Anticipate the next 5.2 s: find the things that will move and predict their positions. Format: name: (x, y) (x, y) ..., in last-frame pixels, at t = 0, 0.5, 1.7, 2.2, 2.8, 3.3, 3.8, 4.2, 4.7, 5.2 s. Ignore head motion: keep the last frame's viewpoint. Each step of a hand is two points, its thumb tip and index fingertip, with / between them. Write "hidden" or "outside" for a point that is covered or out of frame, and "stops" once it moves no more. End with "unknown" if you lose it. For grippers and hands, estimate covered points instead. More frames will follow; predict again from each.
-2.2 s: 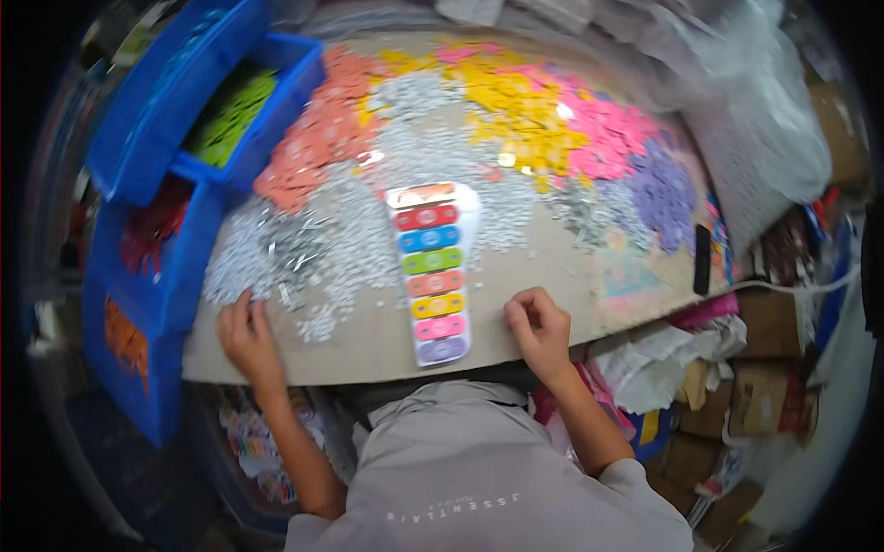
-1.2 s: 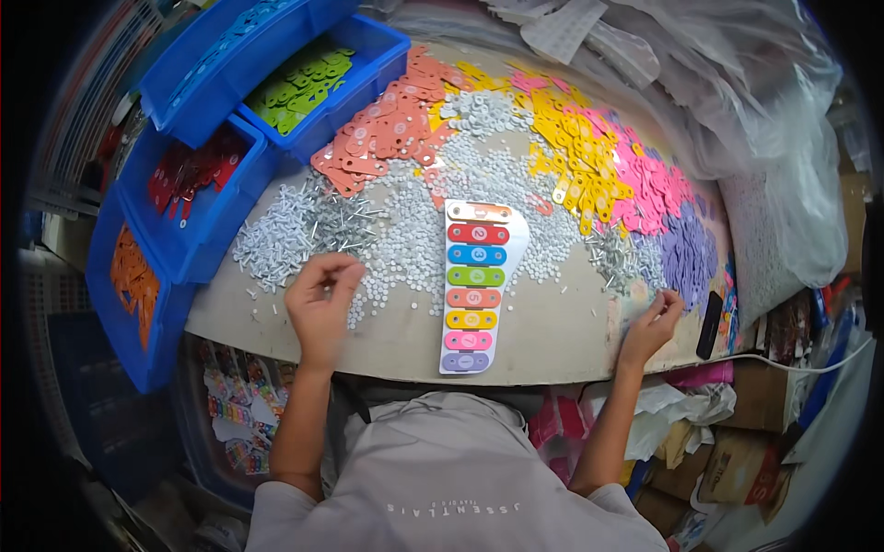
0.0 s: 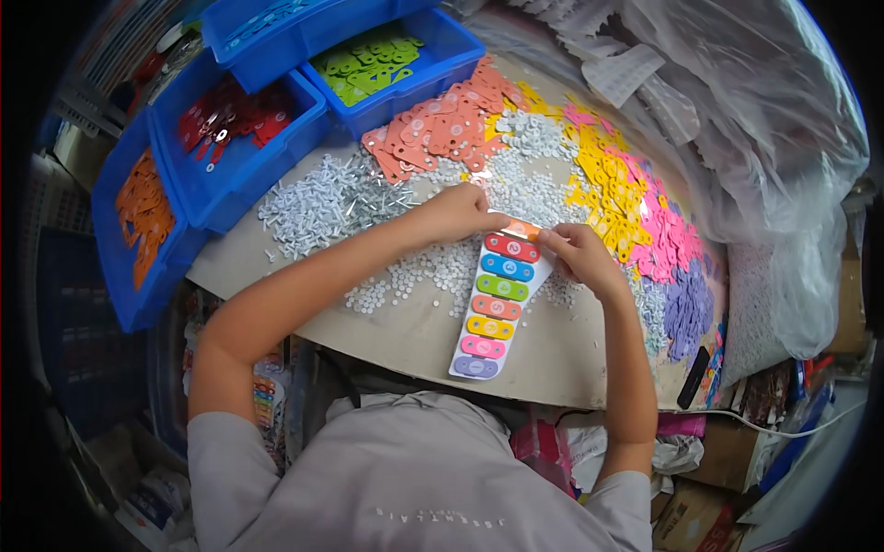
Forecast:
left hand: (502, 224)/(482, 222) (510, 223)/(493, 226) (328, 243)/(327, 240) (417, 295)/(417, 290) (491, 239)/(492, 241) (503, 241)/(487, 233) (493, 239)/(474, 229) (455, 289)/(452, 274) (329, 223)/(331, 212) (334, 223)/(337, 216)
right hand: (540, 232)/(545, 252) (538, 232)/(547, 253) (656, 335)/(661, 334) (667, 339)/(668, 333) (543, 255)/(539, 254) (531, 256)/(546, 248) (521, 250)/(535, 241) (624, 297)/(630, 291) (635, 311)/(635, 314) (601, 313)/(599, 306)

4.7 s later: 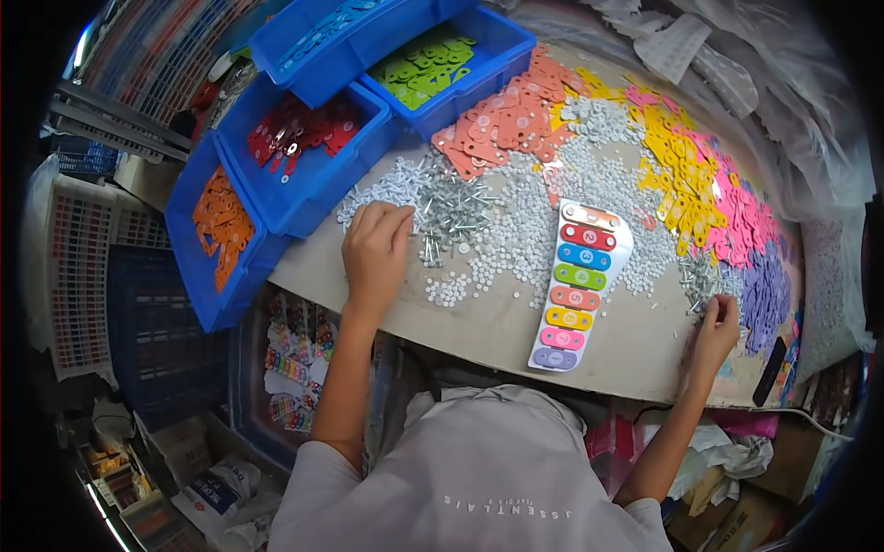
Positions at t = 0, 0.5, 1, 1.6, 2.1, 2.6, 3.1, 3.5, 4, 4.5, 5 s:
left hand: (407, 222)/(408, 212) (412, 222)/(414, 215) (489, 255)/(487, 238) (559, 246)/(561, 249) (563, 253)/(548, 228) (572, 255)/(562, 223) (508, 241)/(499, 222) (413, 224)/(411, 218) (414, 210)/(418, 205) (522, 259)/(522, 254) (538, 263)/(551, 257)
right hand: (714, 299)/(714, 302) (678, 300)/(677, 294) (617, 264)/(623, 264) (608, 254)/(636, 239) (599, 258)/(621, 234) (595, 257)/(612, 233) (717, 276)/(730, 262) (732, 311)/(737, 307) (718, 302)/(716, 303) (605, 283)/(612, 278) (606, 279)/(614, 288)

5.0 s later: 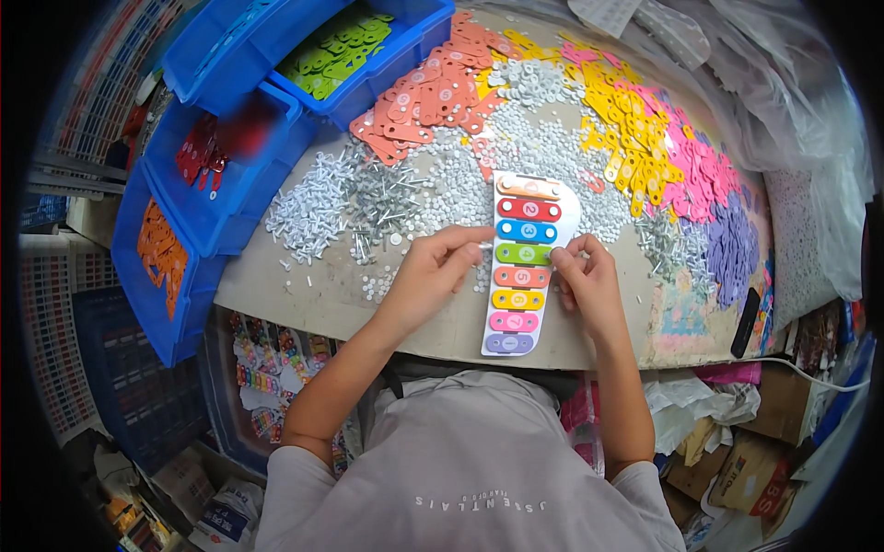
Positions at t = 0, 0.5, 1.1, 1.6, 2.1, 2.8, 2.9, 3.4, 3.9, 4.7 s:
left hand: (476, 244)/(490, 235) (502, 244)/(498, 226) (508, 251)/(501, 234) (431, 281)/(436, 278) (341, 232)/(337, 227) (336, 234)/(332, 232) (331, 232)/(332, 238) (490, 280)/(499, 274) (510, 274)/(482, 239) (528, 273)/(513, 236)
right hand: (555, 250)/(566, 258) (548, 251)/(544, 256) (534, 247)/(533, 247) (689, 266)/(688, 267) (714, 291)/(715, 285) (589, 278)/(586, 280) (576, 272)/(572, 270) (550, 278)/(548, 280) (541, 274)/(549, 287) (550, 267)/(549, 289)

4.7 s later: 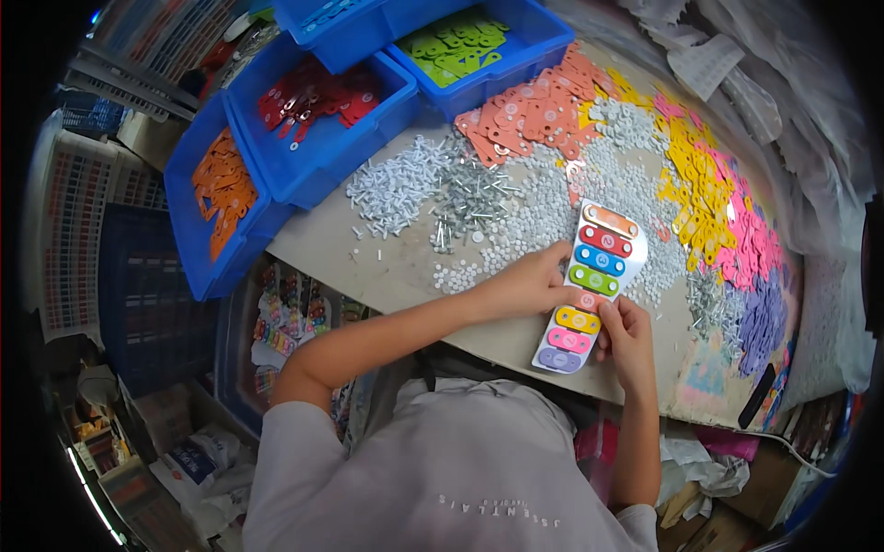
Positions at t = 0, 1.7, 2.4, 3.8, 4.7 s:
left hand: (590, 300)/(580, 263) (409, 216)/(409, 205) (549, 318)/(553, 315) (554, 314)/(546, 299) (376, 224)/(372, 219)
right hand: (606, 299)/(599, 320) (689, 341)/(686, 332) (599, 331)/(605, 326) (575, 322)/(571, 310) (716, 343)/(714, 350)

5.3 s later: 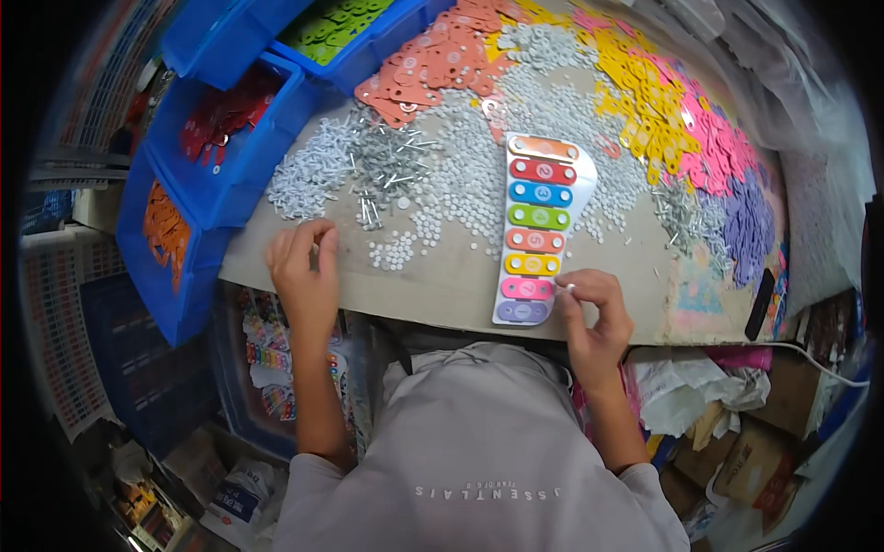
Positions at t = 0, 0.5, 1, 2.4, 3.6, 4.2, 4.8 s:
toy xylophone with rainbow keys: (537, 228) (537, 228) (537, 230) (536, 227) (534, 230) (536, 225) (272, 358)
left hand: (333, 237)/(330, 235) (498, 293)/(504, 285) (519, 286)/(507, 247) (312, 215)/(308, 211) (508, 314)/(491, 268) (530, 302)/(515, 282) (356, 343)/(328, 312)
right hand: (566, 293)/(573, 295) (549, 295)/(559, 296) (543, 287)/(546, 300) (717, 252)/(721, 253) (549, 310)/(554, 302) (547, 302)/(548, 282) (428, 374)/(414, 371)

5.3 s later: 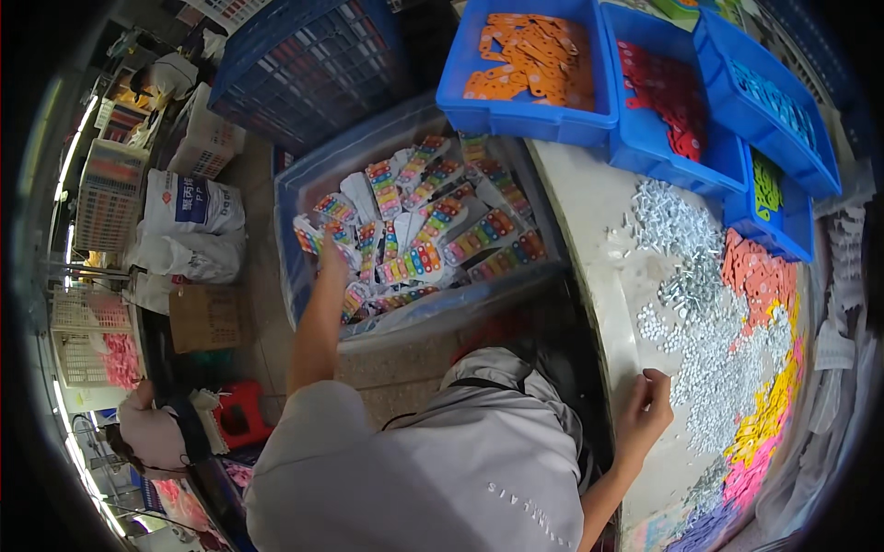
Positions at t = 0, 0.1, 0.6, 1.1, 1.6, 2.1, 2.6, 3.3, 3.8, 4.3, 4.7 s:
toy xylophone with rainbow keys: (312, 237) (290, 211) (330, 198) hidden hidden hidden hidden hidden hidden hidden hidden
white plastic xylophone base: (834, 348) (834, 348) (834, 348) (834, 348) (834, 355) (823, 389) (697, 472) (676, 411) (689, 408) (681, 405) (681, 405)
left hand: (318, 221)/(326, 219) (310, 202)/(320, 204) (432, 205)/(428, 202) (621, 393)/(637, 396) (617, 381)/(629, 382) (612, 382)/(624, 382) (659, 409)/(676, 375) (650, 404)/(668, 385) (673, 394)/(682, 386) (684, 301)/(692, 299) (705, 315)/(718, 312)
right hand: (644, 379)/(646, 375) (649, 382)/(648, 381) (645, 380)/(645, 382) (690, 411)/(696, 410) (806, 364)/(816, 366) (805, 406)/(809, 410) (708, 466)/(707, 439) (695, 494)/(693, 495) (678, 495)/(669, 501) (703, 469)/(712, 462) (726, 390)/(730, 395)

